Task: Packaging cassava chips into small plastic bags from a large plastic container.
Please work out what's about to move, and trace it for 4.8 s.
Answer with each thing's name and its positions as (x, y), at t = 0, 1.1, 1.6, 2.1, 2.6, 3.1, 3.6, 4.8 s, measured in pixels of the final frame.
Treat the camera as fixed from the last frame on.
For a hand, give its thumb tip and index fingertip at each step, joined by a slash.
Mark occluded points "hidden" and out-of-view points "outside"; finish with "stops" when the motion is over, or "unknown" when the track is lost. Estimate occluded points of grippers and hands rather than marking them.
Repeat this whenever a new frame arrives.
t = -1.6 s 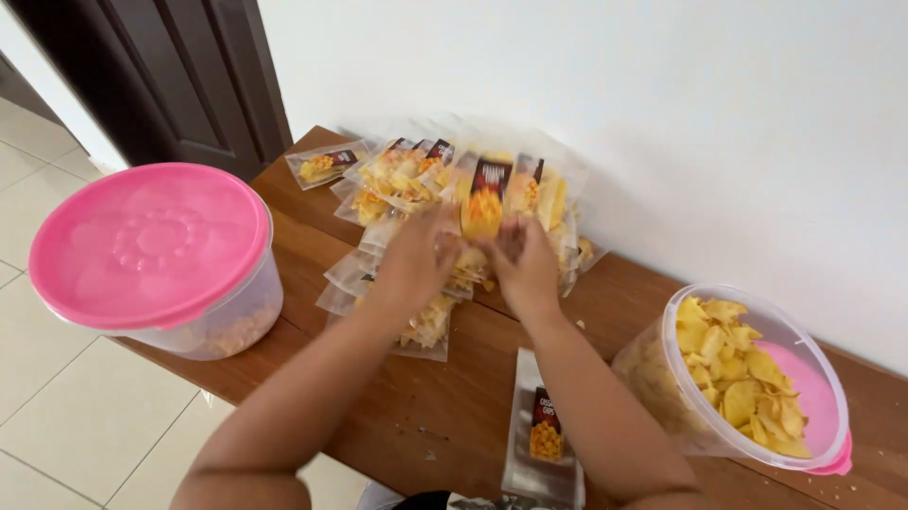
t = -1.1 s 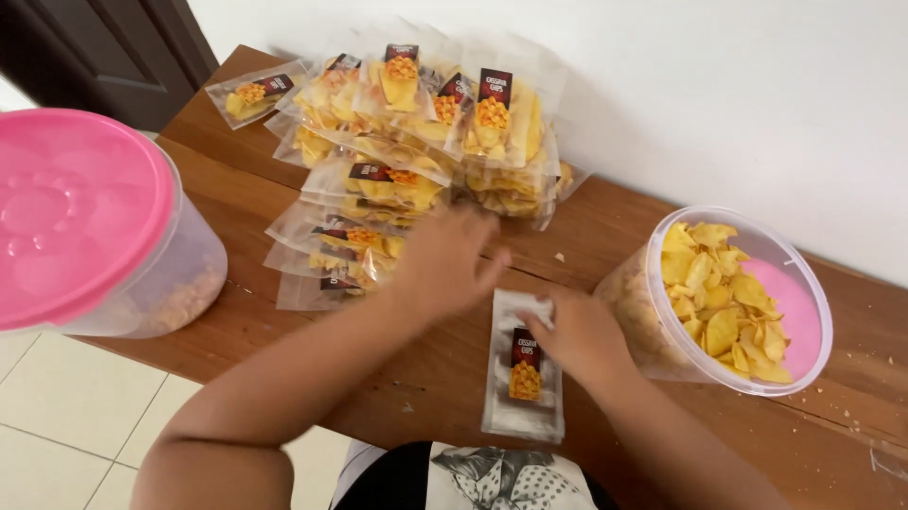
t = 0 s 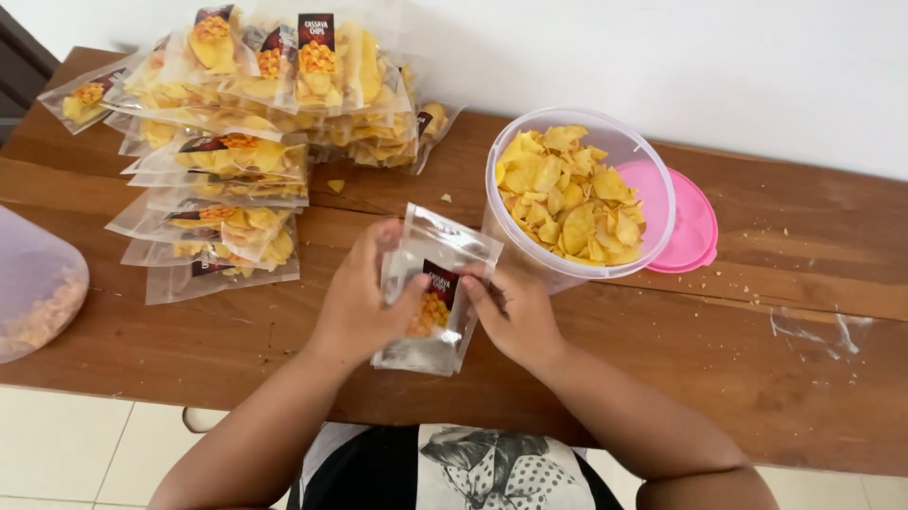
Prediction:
clear labeled zip bag: (434, 290) (454, 279) (479, 320) (510, 297) (484, 330) (485, 321) (483, 300) (471, 281)
left hand: (427, 285)/(398, 230) (497, 327)/(478, 249) (517, 340)/(506, 286) (501, 302)/(482, 247) (520, 341)/(502, 287) (522, 357)/(508, 286) (510, 338)/(484, 248) (513, 314)/(465, 239)
right hand: (465, 281)/(459, 270) (492, 313)/(484, 302) (499, 311)/(513, 331) (555, 294)/(574, 327) (514, 314)/(528, 326) (476, 445)/(484, 359) (516, 188)/(527, 133) (577, 187)/(582, 174)

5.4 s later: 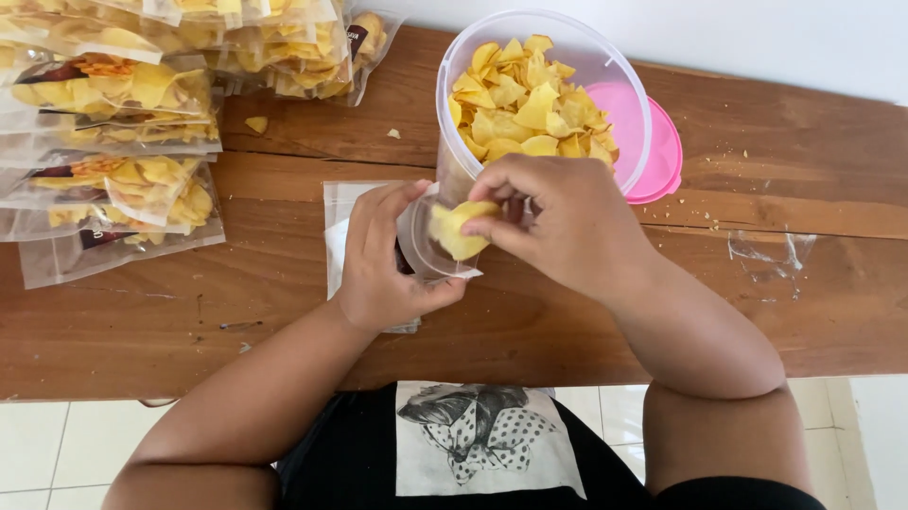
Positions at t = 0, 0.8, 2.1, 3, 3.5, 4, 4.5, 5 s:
clear labeled zip bag: (430, 241) (442, 262) (399, 233) (424, 280) (434, 304) (457, 258) (465, 245) (476, 256)
left hand: (471, 273)/(420, 190) (478, 312)/(442, 195) (467, 258)/(385, 168) (475, 323)/(451, 235) (482, 335)/(457, 259) (498, 303)/(444, 200) (502, 287)/(459, 179) (509, 306)/(469, 201)
right hand: (465, 228)/(478, 209) (482, 209)/(483, 220) (557, 128)/(570, 114) (460, 288)/(470, 295) (440, 319)/(435, 287) (516, 193)/(506, 126) (551, 148)/(533, 93) (539, 169)/(573, 140)

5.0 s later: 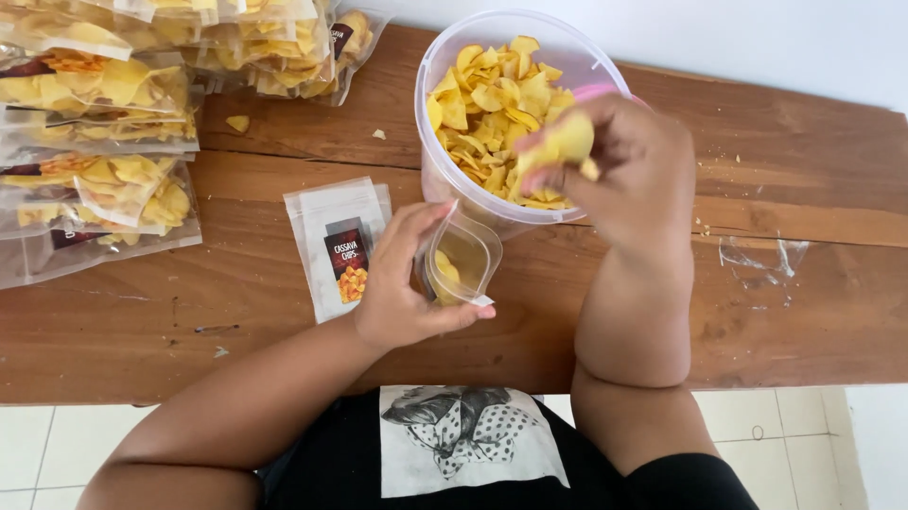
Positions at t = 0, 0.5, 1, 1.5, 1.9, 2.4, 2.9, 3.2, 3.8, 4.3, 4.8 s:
clear labeled zip bag: (457, 262) (430, 299) (432, 302) (430, 319) (425, 317) (463, 291) (457, 285) (458, 282) (448, 281) (438, 294) (436, 305)
left hand: (490, 313)/(450, 206) (437, 332)/(482, 264) (416, 334)/(471, 286) (406, 346)/(485, 300) (407, 338)/(490, 287) (460, 324)/(492, 254) (451, 321)/(486, 253) (451, 327)/(490, 251) (437, 324)/(484, 251) (446, 328)/(490, 271) (437, 335)/(495, 283)
right hand: (518, 174)/(552, 145) (459, 294)/(461, 259) (461, 274)/(445, 270) (459, 294)/(441, 296) (504, 393)/(426, 331) (509, 198)/(477, 113) (507, 201)/(468, 164) (505, 187)/(488, 179) (568, 133)/(539, 123) (571, 117)/(548, 106) (477, 239)/(466, 256)

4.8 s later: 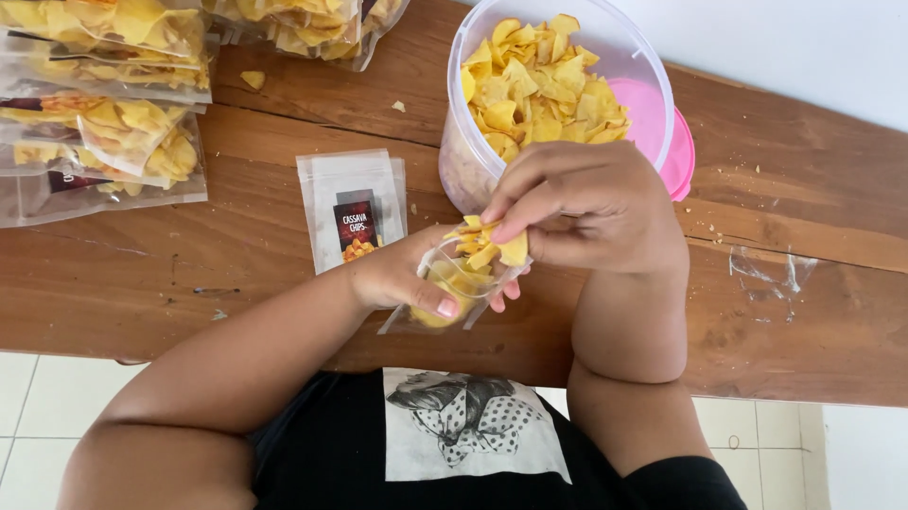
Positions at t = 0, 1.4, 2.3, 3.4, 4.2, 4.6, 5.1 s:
clear labeled zip bag: (454, 283) (472, 328) (469, 295) (453, 308) (473, 247) (465, 253) (455, 265)
left hand: (454, 314)/(514, 267) (510, 344)/(555, 298) (475, 326)/(533, 271) (459, 272)/(529, 222) (499, 284)/(508, 215) (490, 246)/(515, 215) (479, 206)/(475, 196)
right hand: (508, 218)/(497, 234) (527, 297)/(487, 286) (485, 234)/(485, 234) (466, 311)/(462, 261) (551, 283)/(475, 218) (518, 236)/(526, 232) (491, 247)/(501, 197)

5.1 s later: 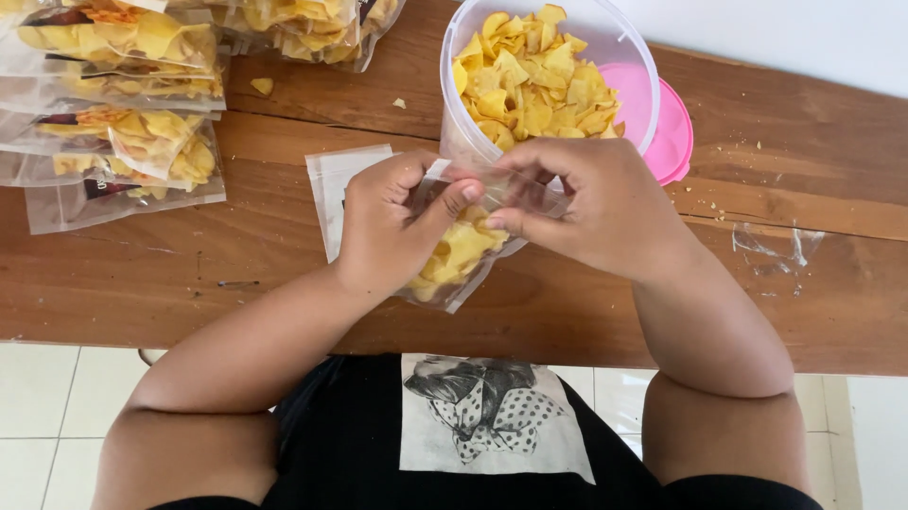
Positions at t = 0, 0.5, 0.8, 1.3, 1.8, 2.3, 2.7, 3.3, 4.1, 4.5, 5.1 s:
clear labeled zip bag: (457, 244) (488, 236) (482, 251) (477, 283) (486, 212) (335, 159) (275, 134) stops
clear labeled zip bag: (340, 198) (340, 198) (340, 198) (340, 198) (340, 198) (340, 198) (340, 198) (340, 198) (496, 271) (567, 267) (680, 314)
left hand: (476, 186)/(473, 177) (494, 196)/(488, 192) (491, 196)/(481, 191) (484, 200)/(473, 203) (504, 245)/(423, 127) (328, 195)/(322, 171) (254, 149)/(216, 139) (442, 280)/(399, 249) (498, 349)/(507, 343) (528, 329)/(537, 314) (575, 344)/(640, 249)
right hand: (489, 224)/(496, 177) (511, 207)/(541, 201) (550, 197)/(547, 201) (508, 204)/(523, 209) (532, 202)/(556, 211) (374, 251)/(402, 147) (341, 247)/(332, 207) (597, 223)/(615, 190) (497, 298)/(490, 264) (537, 306)/(529, 297) (586, 306)/(593, 289)

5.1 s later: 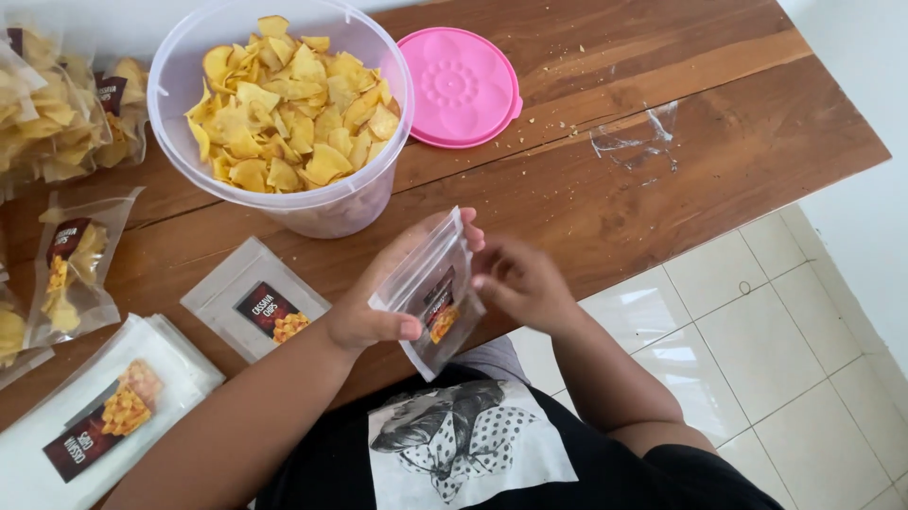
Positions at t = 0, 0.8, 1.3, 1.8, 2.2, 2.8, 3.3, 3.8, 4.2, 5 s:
clear labeled zip bag: (430, 295) (347, 309) (393, 287) (432, 280) (441, 255) (460, 245) (468, 218) (459, 217) (456, 219) (513, 220)
clear labeled zip bag: hidden (326, 324) (361, 299) (299, 293) stops
left hand: (422, 343)/(462, 217) (309, 245)/(309, 246) (323, 246)/(348, 230) (224, 266)/(139, 239) (493, 312)/(414, 191) (500, 321)/(483, 215) (497, 268)/(492, 235) (491, 272)/(483, 233) (494, 284)/(480, 232) (491, 306)/(478, 302)
right hand: (471, 283)/(474, 262) (379, 265)/(391, 243) (434, 237)/(442, 233) (456, 250)/(469, 247) (465, 303)/(473, 294) (484, 279)/(493, 239) (483, 291)/(497, 245) (481, 284)/(489, 245) (489, 274)/(488, 249) (482, 286)/(491, 304)

